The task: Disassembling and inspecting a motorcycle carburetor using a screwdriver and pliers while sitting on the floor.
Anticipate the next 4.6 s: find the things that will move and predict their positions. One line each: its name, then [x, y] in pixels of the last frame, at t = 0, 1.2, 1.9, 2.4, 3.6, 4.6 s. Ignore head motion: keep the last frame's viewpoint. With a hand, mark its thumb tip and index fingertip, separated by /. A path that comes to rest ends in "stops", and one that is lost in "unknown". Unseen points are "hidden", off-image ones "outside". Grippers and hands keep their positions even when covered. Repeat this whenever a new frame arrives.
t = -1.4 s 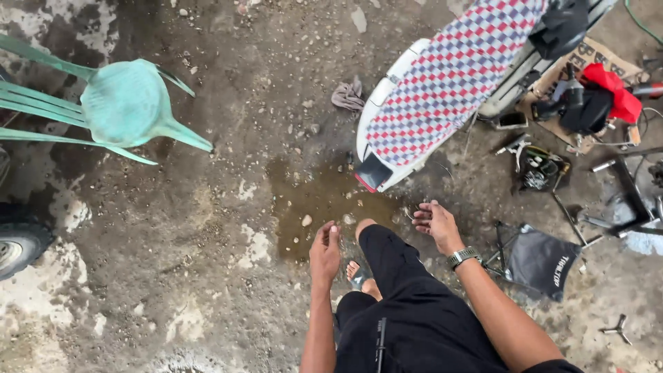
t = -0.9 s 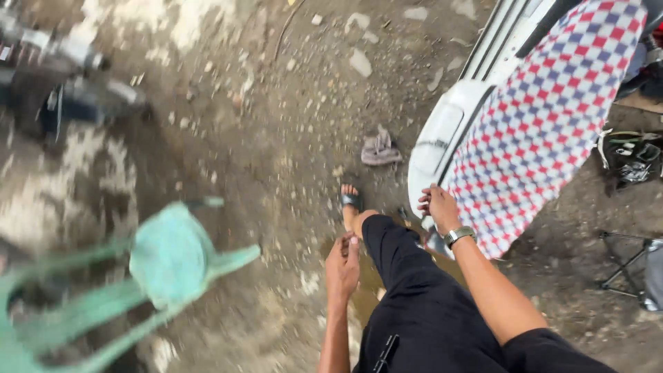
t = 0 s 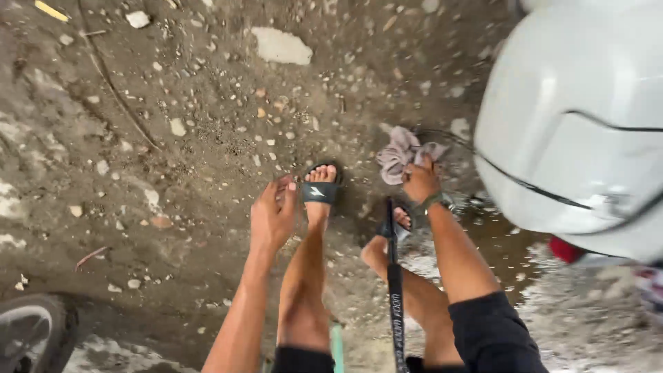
grey-pink rag: [402, 154] [401, 199] outside outside stops
white scooter compartment door: [606, 166] [606, 166] [606, 166] [590, 170] [515, 182] [504, 180]
left hand: [293, 184]/[291, 179] [385, 248]/[388, 223] outside [609, 143]/[572, 146] [519, 143]/[507, 122] [508, 149]/[516, 130]
right hand: [404, 173]/[410, 166] [434, 268]/[436, 250] [562, 251]/[547, 230] [576, 201]/[589, 204] [456, 192]/[458, 206] [504, 92]/[500, 90]

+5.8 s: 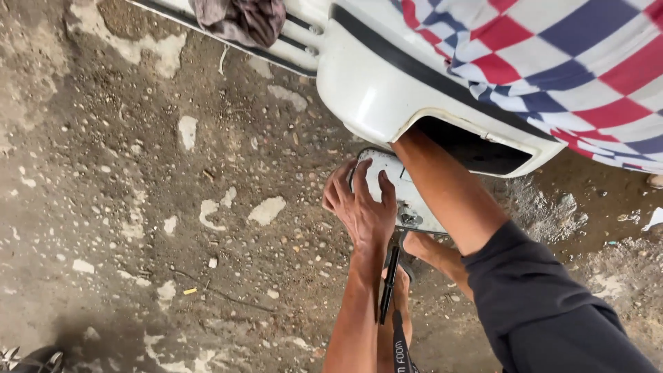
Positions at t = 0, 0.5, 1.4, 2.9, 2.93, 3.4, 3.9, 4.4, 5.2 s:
white scooter compartment door: [402, 194] [390, 187] [420, 211] [420, 211] [420, 211] hidden hidden hidden hidden
left hand: [381, 175]/[369, 161] [378, 174]/[367, 160] outside unknown
right hand: [387, 125]/[392, 116] [363, 121]/[370, 119] outside unknown

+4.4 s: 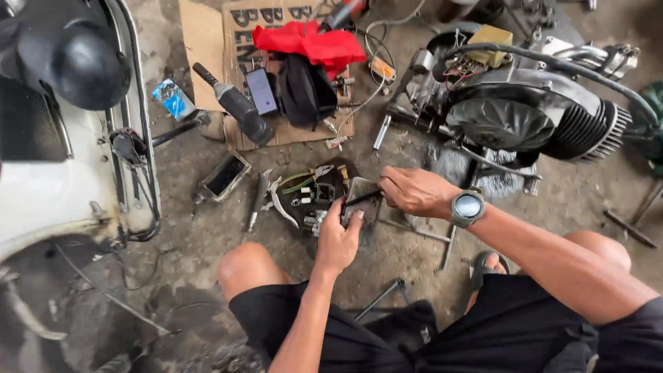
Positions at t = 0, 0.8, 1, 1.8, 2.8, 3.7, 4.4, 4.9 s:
clear plastic box of brass jets: [362, 203] outside outside [244, 164] [246, 149] [270, 130] [272, 138] [275, 134]
black rubber strap: [364, 197] [307, 220] [280, 180] [225, 148] [274, 116] [274, 116] [274, 116] hidden
left hand: [362, 209]/[353, 193] [335, 307]/[332, 267] [308, 267]/[306, 252] [265, 162]/[270, 157] [272, 168]/[260, 163] [276, 143]/[284, 152] [271, 152]/[286, 161] [280, 161]/[284, 161]
right hand: [385, 189]/[392, 190] [327, 189]/[350, 189] [304, 175]/[317, 174] [237, 146]/[237, 143] [287, 134]/[278, 127] [288, 158]/[287, 128] [298, 157]/[290, 142] [300, 123]/[291, 115]

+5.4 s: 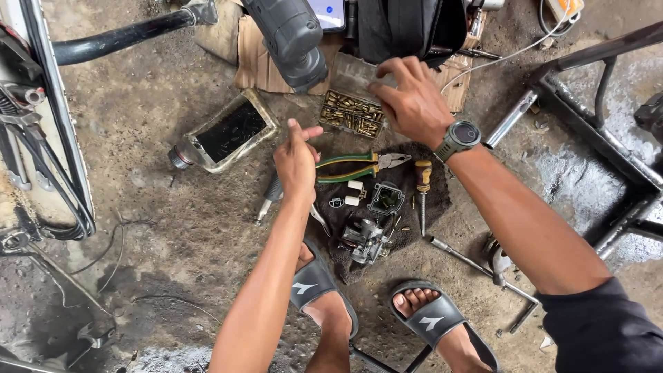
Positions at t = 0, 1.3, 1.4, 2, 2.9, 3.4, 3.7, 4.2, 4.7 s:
small brass jet: hidden [378, 174] [381, 191] [384, 221] [379, 205] [380, 209] [340, 182] [299, 191] [361, 212]
left hand: [291, 122]/[323, 129] [355, 184]/[357, 162] [367, 202]/[369, 182] [369, 227]/[367, 214] [377, 213]/[367, 205] [375, 221]/[368, 199] [336, 196]/[332, 179] [297, 195]/[294, 188] [357, 213]/[360, 205]
right hand: [378, 98]/[373, 87] [387, 175]/[391, 166] [388, 194]/[393, 185] [398, 226]/[403, 218] [391, 211]/[397, 204] [397, 208]/[425, 184] [419, 154]/[431, 136] [411, 174]/[407, 169] [410, 235]/[411, 231]

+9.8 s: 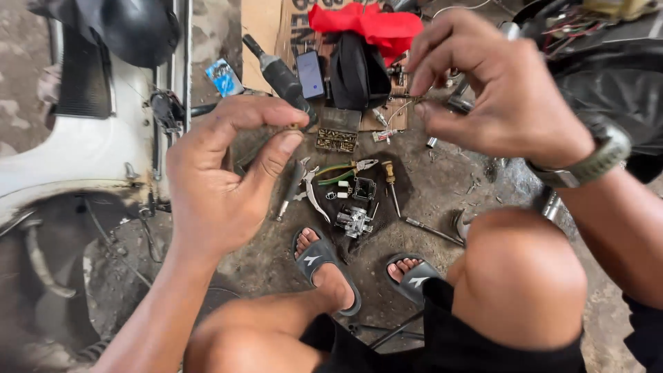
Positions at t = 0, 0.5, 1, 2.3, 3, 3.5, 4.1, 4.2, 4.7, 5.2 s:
small brass jet: [294, 126] [314, 144] [316, 150] [319, 166] hidden hidden hidden hidden hidden hidden
thin brass jet: [414, 99] hidden hidden [354, 152] stops
small brass jet: hidden hidden hidden hidden [322, 145] [316, 138] [346, 128] [340, 130] hidden hidden
left hand: [294, 131]/[292, 124] [311, 148]/[312, 143] [315, 154]/[315, 150] [316, 166]/[319, 167] [312, 141]/[308, 129] [312, 142]/[310, 137] [297, 154]/[297, 151] stops
right hand: [425, 102]/[420, 94] [389, 197]/[390, 191] [376, 160]/[374, 154] [324, 129]/[330, 125] [326, 143]/[324, 140] [322, 138]/[322, 136] [348, 129]/[348, 127] [342, 131]/[341, 128] [325, 125]/[329, 123] [323, 120]/[327, 126]

